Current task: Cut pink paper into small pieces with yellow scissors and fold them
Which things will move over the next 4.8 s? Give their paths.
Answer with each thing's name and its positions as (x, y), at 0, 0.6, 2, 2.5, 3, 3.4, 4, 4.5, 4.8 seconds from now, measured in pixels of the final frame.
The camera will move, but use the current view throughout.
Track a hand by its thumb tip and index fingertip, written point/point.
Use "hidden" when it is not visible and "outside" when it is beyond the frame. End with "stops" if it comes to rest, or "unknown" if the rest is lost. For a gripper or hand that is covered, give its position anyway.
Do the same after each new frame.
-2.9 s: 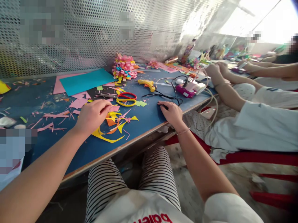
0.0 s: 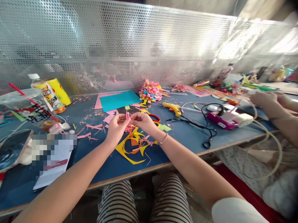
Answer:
left hand: (131, 118)/(128, 116) (129, 118)/(129, 115) (128, 120)/(127, 120) (129, 120)/(127, 119) (131, 121)/(130, 120) (128, 118)/(126, 117) (128, 119)/(122, 113) (128, 118)/(126, 116) (129, 118)/(127, 115)
right hand: (130, 121)/(130, 119) (132, 119)/(131, 117) (133, 117)/(130, 114) (136, 117)/(131, 113) (133, 119)/(130, 113) (133, 118)/(132, 117) (136, 116)/(131, 115) (131, 118)/(132, 117) (132, 118)/(131, 117)

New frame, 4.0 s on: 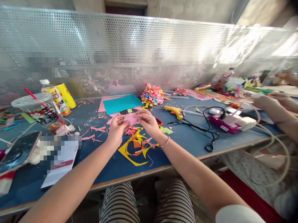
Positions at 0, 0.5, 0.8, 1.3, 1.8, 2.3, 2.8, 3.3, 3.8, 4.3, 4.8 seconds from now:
small pink paper piece: (131, 119) (130, 122) (131, 122) (131, 122) (133, 124) (133, 124) (132, 126) (130, 123) (130, 123) (130, 124) (129, 126)
left hand: (130, 121)/(125, 116) (131, 121)/(129, 119) (131, 121)/(130, 118) (133, 122)/(131, 119) (135, 123)/(131, 121) (134, 124)/(131, 122) (129, 125)/(131, 122) (131, 121)/(130, 120) (130, 121)/(128, 121) (130, 121)/(130, 120) (130, 119)/(128, 121)
right hand: (138, 119)/(134, 118) (134, 121)/(134, 119) (134, 121)/(134, 120) (134, 122)/(133, 120) (135, 125)/(135, 122) (137, 125)/(137, 122) (135, 125)/(134, 122) (135, 123)/(135, 120) (134, 124)/(134, 122) (134, 124)/(133, 123) (133, 126)/(133, 126)

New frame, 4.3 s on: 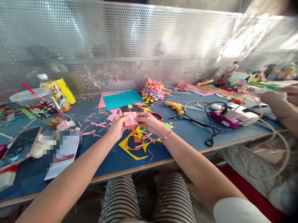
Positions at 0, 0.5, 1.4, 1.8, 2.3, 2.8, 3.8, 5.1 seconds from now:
left hand: (130, 115)/(130, 115) (130, 114)/(128, 116) (136, 121)/(133, 116) (136, 122)/(135, 116) (134, 119)/(135, 116) (136, 119)/(135, 119) (136, 120)/(132, 115) (133, 117)/(130, 113)

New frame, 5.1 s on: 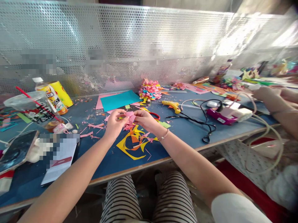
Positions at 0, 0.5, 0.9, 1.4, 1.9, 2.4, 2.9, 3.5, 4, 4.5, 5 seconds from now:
left hand: (130, 117)/(126, 113) (131, 118)/(131, 117) (132, 119)/(131, 117) (131, 117)/(130, 117) (130, 115)/(127, 115) (129, 114)/(128, 114) (127, 114)/(126, 113) (125, 110)/(128, 113) (130, 116)/(129, 115) stops
right hand: (132, 118)/(132, 116) (131, 117)/(130, 117) (131, 118)/(131, 116) (131, 117)/(129, 117) (131, 117)/(129, 119) (134, 112)/(135, 111) (134, 113)/(133, 112) (133, 115)/(131, 113) (132, 114)/(132, 113) (130, 114)/(132, 113) (129, 117)/(132, 114)

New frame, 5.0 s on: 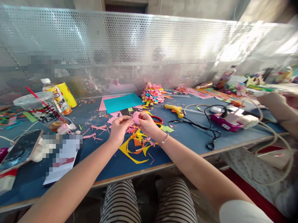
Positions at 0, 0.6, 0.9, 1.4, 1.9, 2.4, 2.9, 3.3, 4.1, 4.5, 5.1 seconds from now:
small pink paper piece: (136, 118) (133, 120) (133, 120) (132, 120) (130, 120) (125, 117) (127, 118) (127, 120) (128, 119) (124, 113) (127, 113)
right hand: (133, 120)/(135, 118) (133, 118)/(132, 120) (133, 119)/(131, 120) (134, 117)/(134, 117) (133, 118)/(134, 115) (127, 113)/(127, 110) (126, 114)/(127, 115) (128, 114)/(128, 115) (128, 114)/(127, 116) (128, 117)/(122, 118) (134, 110)/(127, 107)

